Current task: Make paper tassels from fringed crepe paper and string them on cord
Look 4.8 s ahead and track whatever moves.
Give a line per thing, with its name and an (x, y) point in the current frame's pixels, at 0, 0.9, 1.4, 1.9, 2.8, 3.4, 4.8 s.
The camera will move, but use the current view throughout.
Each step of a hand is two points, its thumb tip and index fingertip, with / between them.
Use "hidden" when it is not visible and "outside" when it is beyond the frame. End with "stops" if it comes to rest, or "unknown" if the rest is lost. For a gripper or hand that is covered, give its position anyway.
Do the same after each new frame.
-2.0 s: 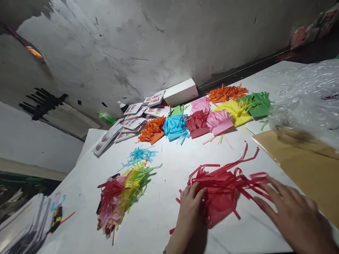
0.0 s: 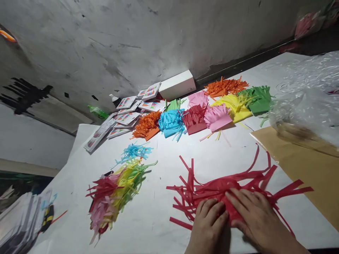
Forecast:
red fringed crepe paper sheet: (225, 194) (225, 198) (225, 198) (224, 203) (219, 203) (226, 207) (228, 207)
left hand: (228, 221)/(231, 213) (210, 197)/(214, 204) (206, 194)/(211, 200) (220, 208)/(223, 209) (209, 204)/(211, 204) (208, 208)/(213, 213) (212, 206)/(217, 208)
right hand: (234, 212)/(227, 193) (241, 194)/(235, 196) (237, 187)/(231, 184) (236, 212)/(226, 209) (233, 206)/(223, 211) (242, 199)/(239, 203) (238, 193)/(239, 203)

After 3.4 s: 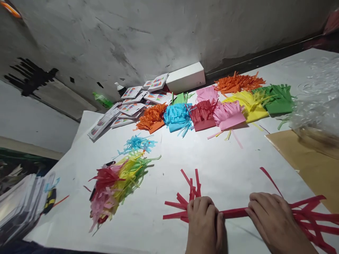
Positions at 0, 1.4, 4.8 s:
red fringed crepe paper sheet: (234, 213) (237, 213) outside
left hand: (214, 212)/(219, 218) (218, 209)/(223, 213) outside
right hand: (254, 207)/(249, 210) (249, 200)/(249, 210) unknown

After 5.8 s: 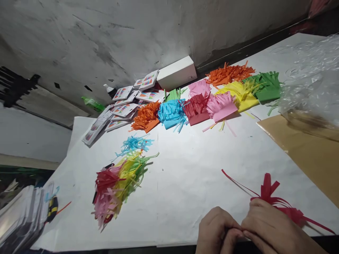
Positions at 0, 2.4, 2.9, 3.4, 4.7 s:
red fringed crepe paper sheet: (243, 229) (101, 173) stops
stack of blue fringed crepe paper: (172, 114) (160, 109) (123, 96) (221, 188) (231, 189)
left hand: (241, 233)/(242, 237) (169, 129)/(168, 125) (129, 100)/(130, 96) (209, 169)/(211, 163) (222, 186)/(221, 175)

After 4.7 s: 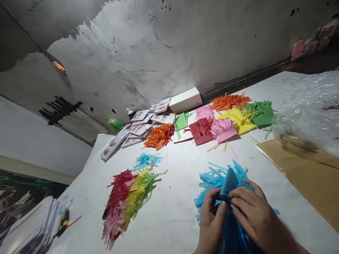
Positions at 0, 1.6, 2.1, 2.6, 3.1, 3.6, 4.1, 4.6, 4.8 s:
stack of blue fringed crepe paper: (227, 198) (166, 155) (180, 128) (180, 134) stops
blue fringed crepe paper sheet: hidden hidden hidden (236, 201) (248, 216) (262, 187) (219, 200) (219, 195) (218, 195)
left hand: (224, 201)/(224, 192) (144, 133)/(145, 137) (183, 135)/(183, 134) (233, 192)/(226, 173) (245, 252)/(253, 207) unknown

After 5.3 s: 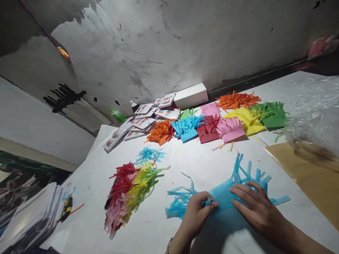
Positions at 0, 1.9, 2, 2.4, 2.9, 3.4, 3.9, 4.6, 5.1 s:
blue fringed crepe paper sheet: (224, 197) (227, 214) (236, 208) (248, 197) (235, 214) (241, 213) (236, 217) (232, 210) (234, 212)
right hand: (243, 206)/(233, 208) (251, 208)/(229, 196) (252, 194)/(232, 183) (278, 194)/(256, 183) (265, 237)/(244, 210) (322, 222)/(305, 198) (274, 236)/(255, 228) (244, 193)/(240, 192) (246, 220)/(237, 219)

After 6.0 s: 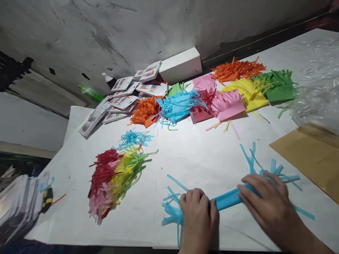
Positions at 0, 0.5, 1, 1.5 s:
blue fringed crepe paper sheet: (227, 200) (225, 205) (232, 202) (224, 207)
left hand: (207, 199)/(210, 206) (219, 205)/(220, 213) (211, 200)/(215, 205) (220, 207)/(224, 207)
right hand: (243, 193)/(236, 190) (242, 207)/(232, 209) (248, 191)/(242, 192) (238, 207)/(228, 209)

